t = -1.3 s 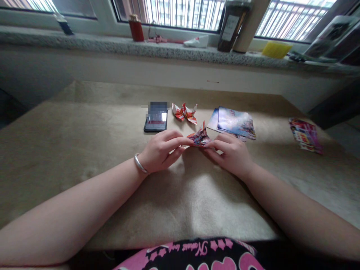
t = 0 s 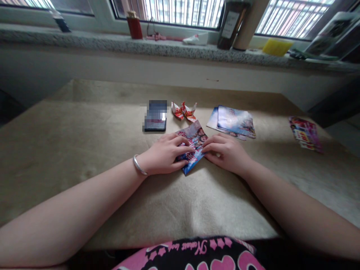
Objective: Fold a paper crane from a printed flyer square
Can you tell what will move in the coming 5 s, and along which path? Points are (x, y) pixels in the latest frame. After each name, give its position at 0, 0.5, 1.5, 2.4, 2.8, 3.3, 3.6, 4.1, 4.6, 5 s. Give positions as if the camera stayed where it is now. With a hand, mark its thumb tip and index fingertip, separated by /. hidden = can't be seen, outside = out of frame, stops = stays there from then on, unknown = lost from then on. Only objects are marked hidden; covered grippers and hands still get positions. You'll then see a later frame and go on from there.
left hand: (189, 162)/(195, 151) (191, 164)/(197, 151) (193, 168)/(199, 153) (194, 167)/(197, 150) (192, 169)/(195, 145) (192, 173)/(194, 129) (193, 168)/(198, 129) (191, 160)/(197, 138) (192, 157)/(196, 131) (189, 150)/(196, 129)
right hand: (206, 154)/(202, 155) (203, 150)/(201, 151) (207, 140)/(203, 137) (206, 139)/(206, 136) (205, 142)/(208, 135) (204, 148)/(206, 148) (203, 151)/(203, 152) (204, 146)/(203, 144) stops

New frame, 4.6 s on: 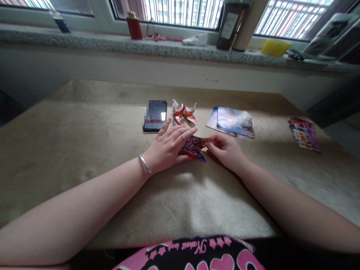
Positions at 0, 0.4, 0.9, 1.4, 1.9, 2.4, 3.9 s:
printed flyer square: (193, 147) (193, 145) (193, 145) (195, 138) stops
left hand: (192, 157)/(196, 131) (189, 150)/(196, 129) (191, 146)/(192, 145) (193, 148)/(195, 142) (192, 144)/(189, 143) (194, 145)/(189, 145) (191, 144)/(190, 145)
right hand: (203, 143)/(204, 145) (202, 145)/(201, 145) (202, 153)/(195, 145) (206, 144)/(204, 144) (207, 145)/(203, 143) (205, 147)/(202, 145) (206, 146)/(205, 149)

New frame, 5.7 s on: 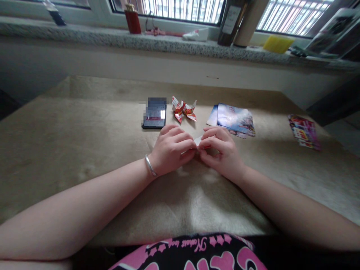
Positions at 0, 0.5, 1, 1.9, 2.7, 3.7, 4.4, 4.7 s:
left hand: (195, 148)/(193, 150) (197, 149)/(191, 153) (197, 149)/(192, 152) (196, 149)/(191, 151) (185, 136)/(187, 138) (186, 152)/(200, 147) (185, 150)/(192, 144) (183, 151)/(186, 153)
right hand: (201, 149)/(200, 151) (201, 150)/(202, 153) (205, 149)/(204, 152) (208, 148)/(206, 149) (209, 144)/(208, 146) (209, 143)/(205, 140) (209, 155)/(206, 156) (208, 157)/(205, 159)

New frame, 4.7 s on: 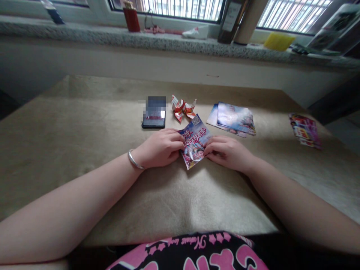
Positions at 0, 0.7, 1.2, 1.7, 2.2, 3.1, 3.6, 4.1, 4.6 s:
left hand: (181, 149)/(185, 151) (188, 158)/(186, 157) (190, 162)/(198, 156) (190, 162)/(201, 158) (191, 163)/(201, 158) (191, 163)/(199, 155) (190, 167)/(196, 131) (192, 168)/(197, 128) (190, 158)/(201, 136)
right hand: (206, 155)/(204, 157) (207, 155)/(203, 157) (205, 145)/(202, 144) (207, 143)/(204, 142) (207, 138)/(204, 134) (207, 138)/(210, 124) (204, 141)/(206, 143) (201, 148)/(203, 149) (202, 144)/(204, 144)

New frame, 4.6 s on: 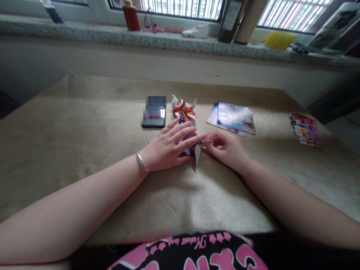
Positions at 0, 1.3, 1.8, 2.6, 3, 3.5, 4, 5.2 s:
printed flyer square: (192, 146) (196, 144) (194, 140) (192, 140) (194, 140) (193, 133) (198, 132) (197, 135)
left hand: (191, 158)/(202, 136) (190, 155)/(204, 126) (194, 154)/(198, 120) (194, 145)/(192, 137) (197, 151)/(198, 139) (195, 145)/(194, 141) (195, 145)/(193, 141) (193, 144)/(191, 143)
right hand: (204, 144)/(205, 144) (204, 138)/(208, 139) (206, 140)/(208, 134) (200, 147)/(199, 139) (205, 142)/(203, 141) (204, 146)/(202, 144) stops

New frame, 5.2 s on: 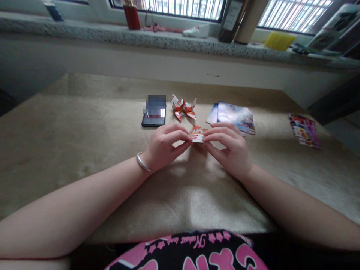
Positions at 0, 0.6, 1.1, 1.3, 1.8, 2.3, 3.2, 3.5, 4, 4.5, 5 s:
printed flyer square: (197, 134) (197, 135) (198, 135) (199, 136) (199, 137) (197, 136) (198, 136) (200, 134) (197, 126) (199, 126) (198, 131)
left hand: (193, 143)/(191, 142) (194, 145)/(191, 145) (196, 146)/(194, 146) (197, 147)/(193, 148) (198, 149)/(193, 151) (194, 147)/(191, 150) (193, 143)/(191, 144) (193, 145)/(194, 143) (179, 130)/(182, 133) (186, 146)/(188, 147) (188, 150)/(198, 131)
right hand: (205, 143)/(203, 144) (204, 145)/(202, 145) (202, 146)/(200, 148) (202, 147)/(200, 149) (203, 148)/(203, 150) (205, 144)/(204, 147) (207, 142)/(206, 143) (209, 142)/(208, 145) (210, 139)/(208, 141) (208, 139)/(205, 132) (208, 142)/(207, 142)

